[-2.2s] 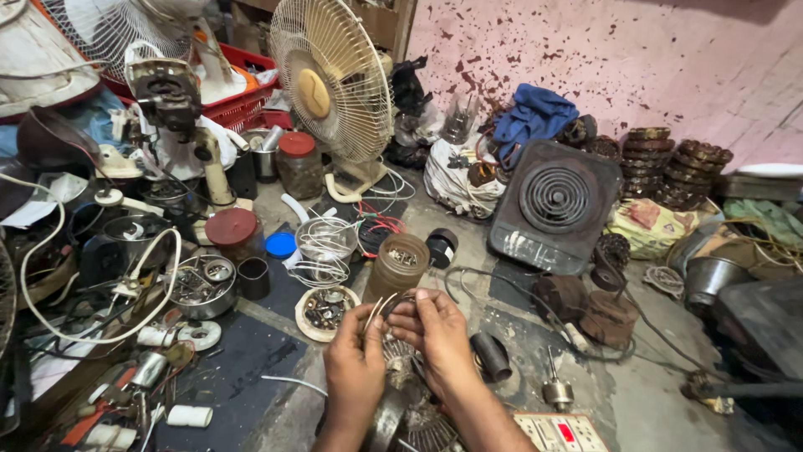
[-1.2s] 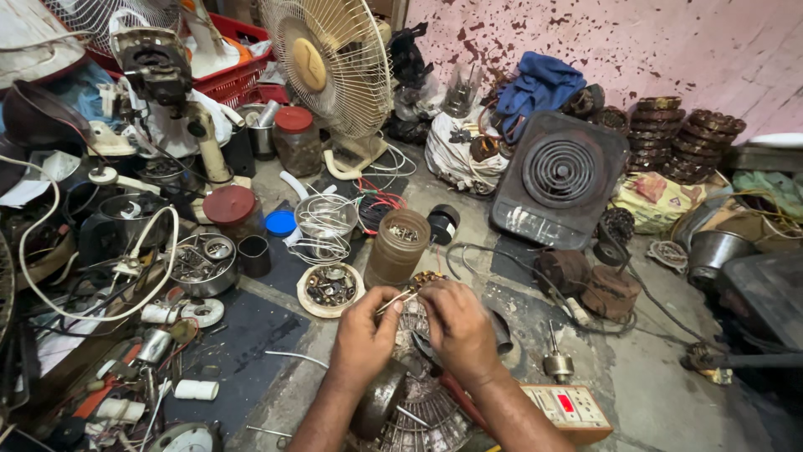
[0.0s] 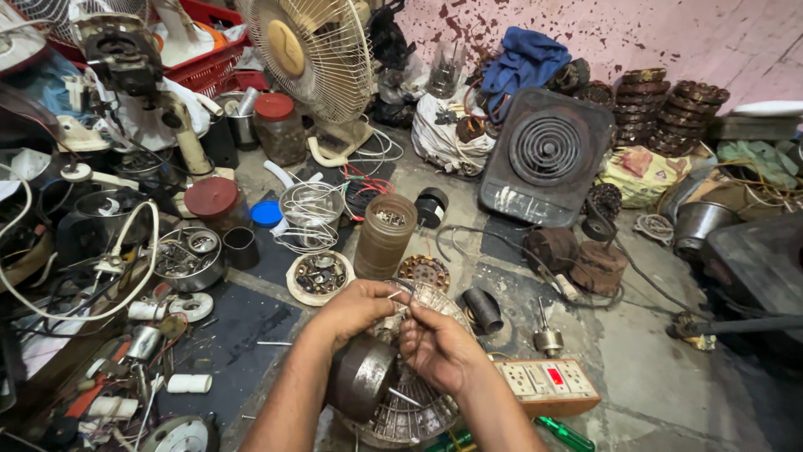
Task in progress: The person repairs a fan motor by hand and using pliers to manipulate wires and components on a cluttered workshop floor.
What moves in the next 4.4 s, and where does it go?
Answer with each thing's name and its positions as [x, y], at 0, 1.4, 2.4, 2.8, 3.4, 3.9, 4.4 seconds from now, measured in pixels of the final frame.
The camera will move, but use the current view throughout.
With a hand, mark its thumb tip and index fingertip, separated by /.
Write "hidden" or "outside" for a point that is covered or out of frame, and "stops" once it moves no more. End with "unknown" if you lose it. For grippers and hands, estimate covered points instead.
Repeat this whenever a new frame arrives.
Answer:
black motor cable with thin lead wires: [403, 290] [397, 299] [397, 298] [395, 300] [401, 297] [395, 298] [390, 300]
left hand: [397, 308]/[409, 300] [397, 309]/[405, 298] [401, 312]/[382, 298] [397, 322]/[386, 298] [402, 311]/[396, 293] [395, 307]/[389, 303] [394, 308]/[387, 304]
right hand: [414, 305]/[406, 307] [407, 303]/[411, 313] [413, 304]/[422, 307] [400, 296]/[402, 287] [417, 296]/[415, 300] [411, 310]/[416, 293] [406, 309]/[410, 305]

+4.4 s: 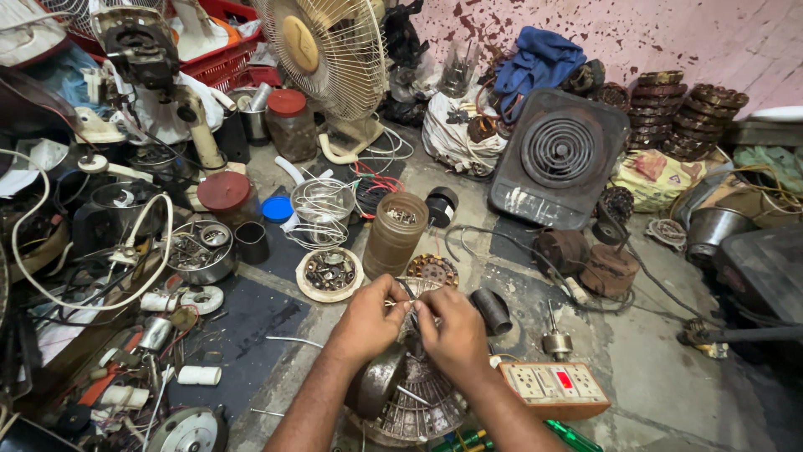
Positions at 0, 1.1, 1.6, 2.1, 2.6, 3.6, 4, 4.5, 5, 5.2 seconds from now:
black motor cable with thin lead wires: [409, 296] [412, 297] outside outside outside outside outside outside outside outside
red-handled pliers: [457, 353] [457, 353] [457, 353] [457, 353] [457, 353] [457, 353] [470, 359] [528, 355] [483, 414] [537, 433]
left hand: [408, 304]/[401, 300] [404, 304]/[398, 297] [349, 275]/[355, 262] [308, 431]/[286, 414] [321, 446]/outside outside/[329, 442] outside/[437, 443] outside/[437, 423] outside/[450, 434] outside/[473, 418]
right hand: [420, 306]/[425, 302] [420, 296]/[417, 304] [502, 356]/[495, 357] [565, 378]/[570, 372] [486, 446]/[482, 442] outside [485, 443]/[467, 399] [514, 416]/[545, 376] [459, 449]/[488, 402] [492, 389]/[502, 367]

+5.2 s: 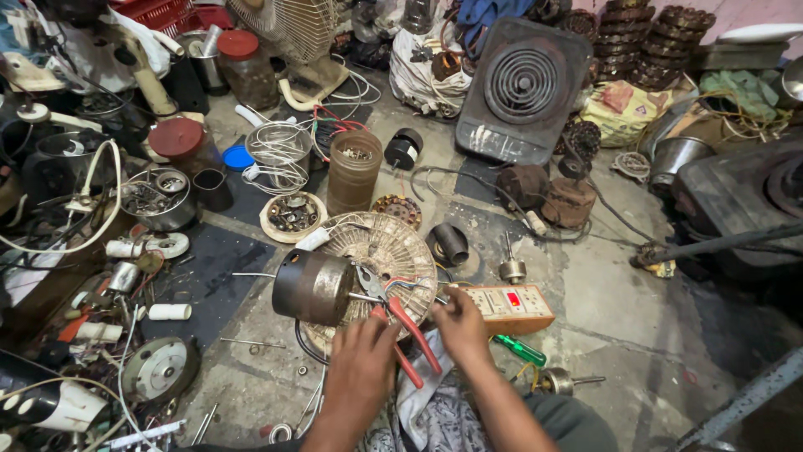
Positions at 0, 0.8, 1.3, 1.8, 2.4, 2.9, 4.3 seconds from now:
dark cylindrical fan motor: [312, 286] [312, 286] [312, 286] [321, 278] [339, 263] [330, 265] [330, 265]
black motor cable with thin lead wires: [311, 353] [439, 286] [439, 299] [354, 358] [357, 346] [361, 346] [346, 347]
left hand: [391, 352]/[394, 321] [417, 274]/[411, 269] [427, 261]/[420, 224] [350, 303]/[290, 266] [365, 289]/[307, 231] [337, 337]/[294, 312] [324, 393]/[313, 374]
right hand: [434, 307]/[446, 289] [426, 288]/[425, 288] [430, 292]/[433, 296] [426, 301]/[428, 306] [432, 301]/[432, 309] [468, 295]/[463, 297] [434, 309]/[438, 300]

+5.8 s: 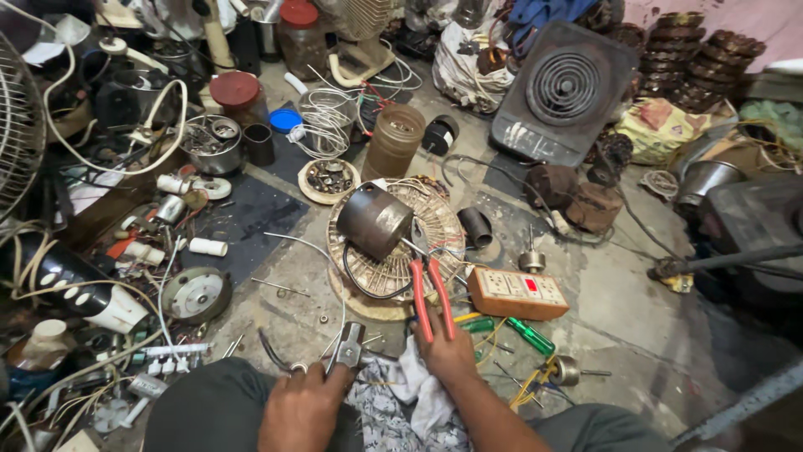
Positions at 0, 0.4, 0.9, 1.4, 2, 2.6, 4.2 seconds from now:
orange socket board with red light: [518, 294] [518, 294] [518, 294] [518, 294] [499, 299] [501, 305] [564, 304]
yellow test leads with black probes and plug: [276, 354] [268, 349] [281, 366] [335, 330] [298, 318] [264, 325] [274, 308]
left hand: [329, 386]/[342, 362] [317, 337]/[295, 333] [346, 401]/[321, 384] [337, 320]/[311, 290] [297, 336]/[310, 326] [272, 345]/[275, 335] [315, 336]/[311, 322]
right hand: [415, 326]/[421, 303] [420, 325]/[427, 321] [402, 373]/[403, 362] [383, 355]/[380, 356] [518, 296]/[516, 284] [512, 314]/[508, 271] [558, 266]/[554, 261]

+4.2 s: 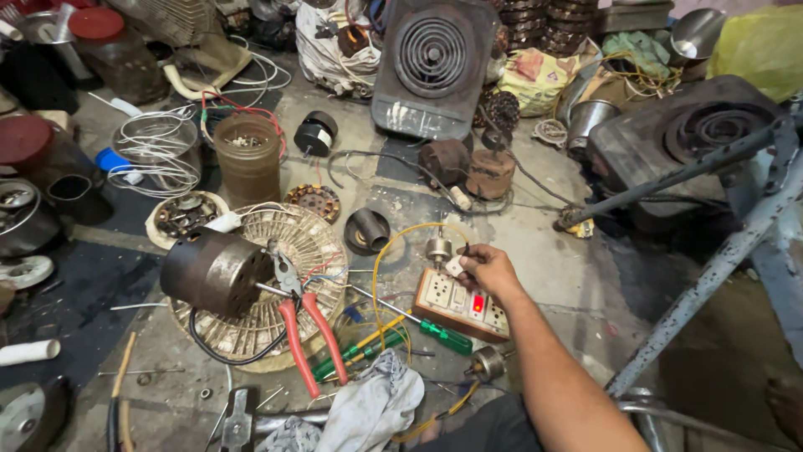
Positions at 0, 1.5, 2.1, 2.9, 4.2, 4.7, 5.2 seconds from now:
yellow test leads with black probes and plug: [119, 414] [165, 415] [269, 367] [353, 325] [363, 324] stops
left hand: [187, 431]/[186, 409] [174, 451]/[171, 423] [294, 391]/[279, 370] [300, 353]/[298, 332] [336, 360]/[328, 334] stops
right hand: [462, 258]/[458, 253] [471, 293]/[462, 257] [291, 439]/[288, 409] [412, 310]/[401, 316] [407, 307]/[401, 311] [405, 313]/[398, 321] [405, 314]/[396, 321]

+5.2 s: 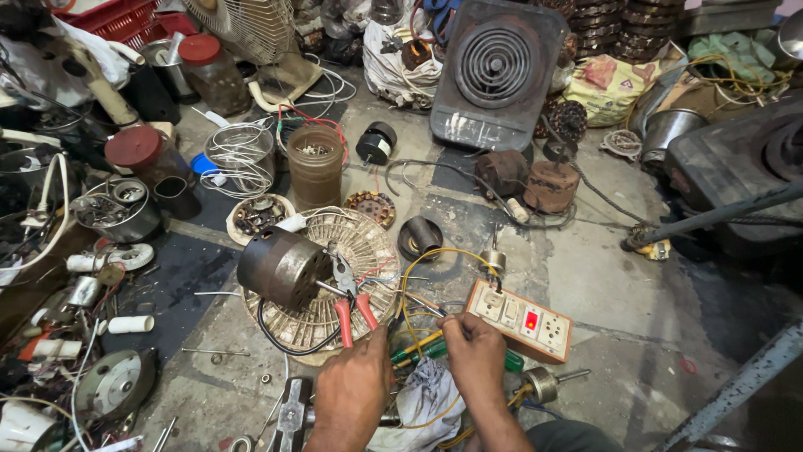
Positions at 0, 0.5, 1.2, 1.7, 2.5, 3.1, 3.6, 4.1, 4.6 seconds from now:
right hand: [450, 319]/[441, 325] [449, 319]/[441, 325] [458, 314]/[452, 309] [441, 313]/[438, 308] [439, 313]/[437, 307] [439, 313]/[436, 312] [440, 313]/[439, 309] stops

